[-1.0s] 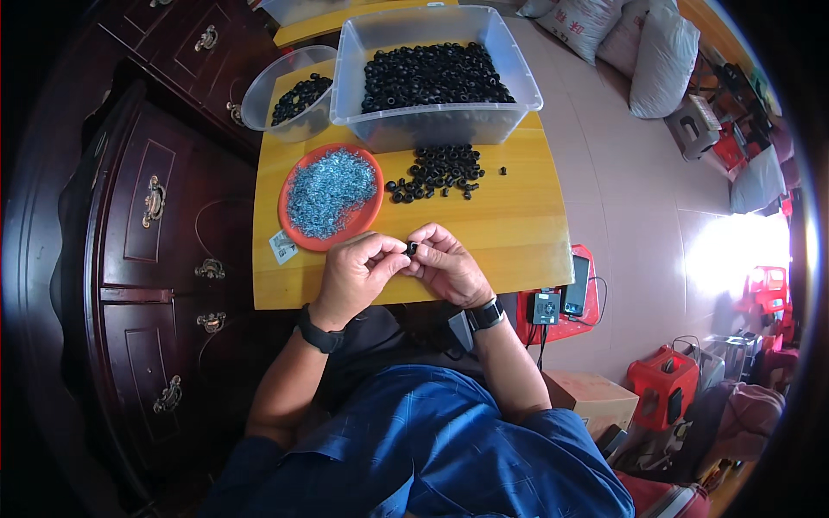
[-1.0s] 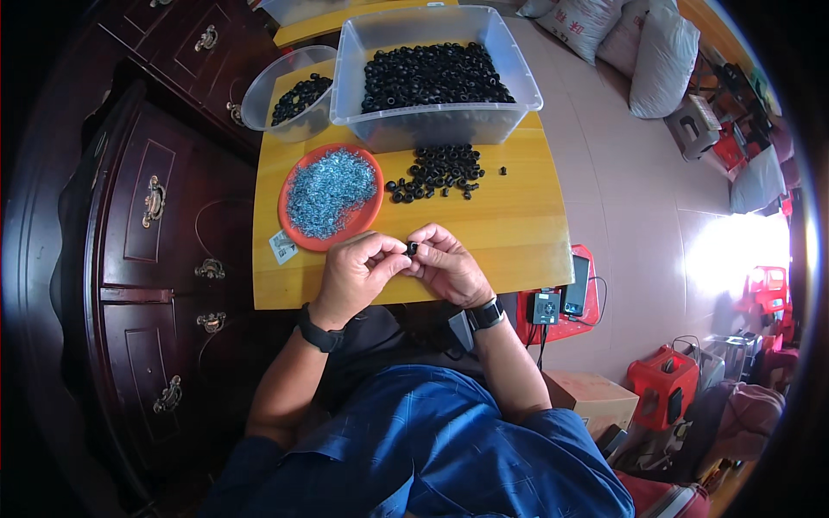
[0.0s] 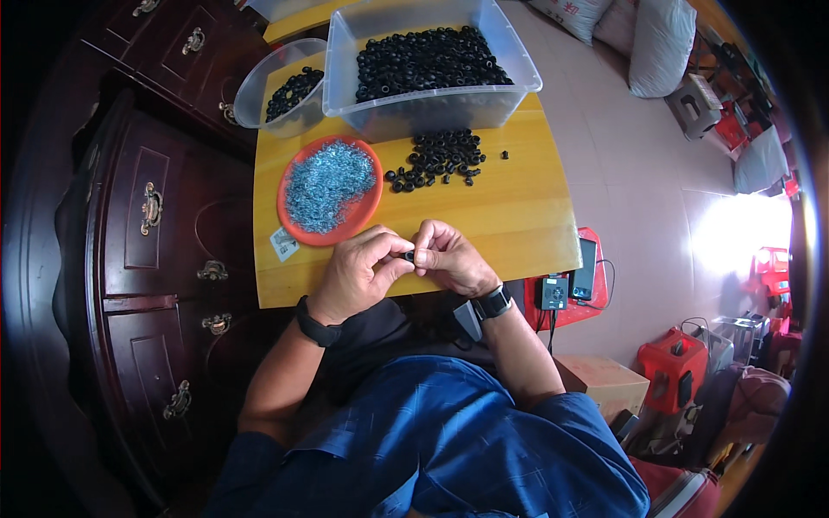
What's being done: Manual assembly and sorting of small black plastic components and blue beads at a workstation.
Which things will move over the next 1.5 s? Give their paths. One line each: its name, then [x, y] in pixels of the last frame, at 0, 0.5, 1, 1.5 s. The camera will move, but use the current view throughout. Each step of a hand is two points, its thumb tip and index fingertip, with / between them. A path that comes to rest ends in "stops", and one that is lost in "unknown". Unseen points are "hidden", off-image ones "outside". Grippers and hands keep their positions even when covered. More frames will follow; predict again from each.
left hand: [412, 264]/[406, 253] [415, 262]/[407, 250] [270, 144]/[261, 111] [352, 210]/[353, 206]
right hand: [420, 254]/[422, 250] [419, 252]/[421, 247] [418, 237]/[413, 242] [458, 188]/[458, 193]

